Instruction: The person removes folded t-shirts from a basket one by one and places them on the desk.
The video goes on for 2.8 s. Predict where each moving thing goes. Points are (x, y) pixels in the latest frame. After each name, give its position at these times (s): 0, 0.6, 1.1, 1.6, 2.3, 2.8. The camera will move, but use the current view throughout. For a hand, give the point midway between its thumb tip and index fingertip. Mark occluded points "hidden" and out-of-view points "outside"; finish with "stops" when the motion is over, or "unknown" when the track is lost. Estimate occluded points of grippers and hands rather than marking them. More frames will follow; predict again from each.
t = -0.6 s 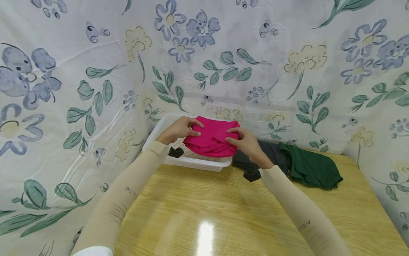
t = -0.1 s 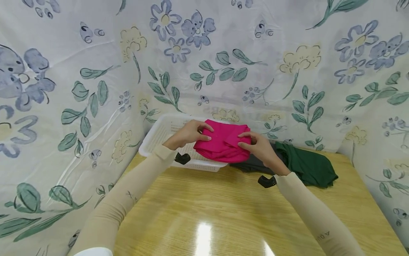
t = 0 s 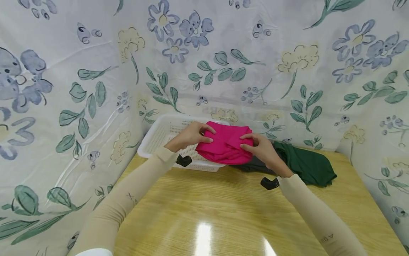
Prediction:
folded pink t-shirt: (226, 144) (242, 152) (254, 158) (263, 168) (275, 184) (279, 192)
left hand: (204, 137) (219, 146) (230, 151) (239, 162) (250, 177) (251, 186)
right hand: (230, 142) (246, 150) (258, 157) (266, 167) (278, 180) (281, 187)

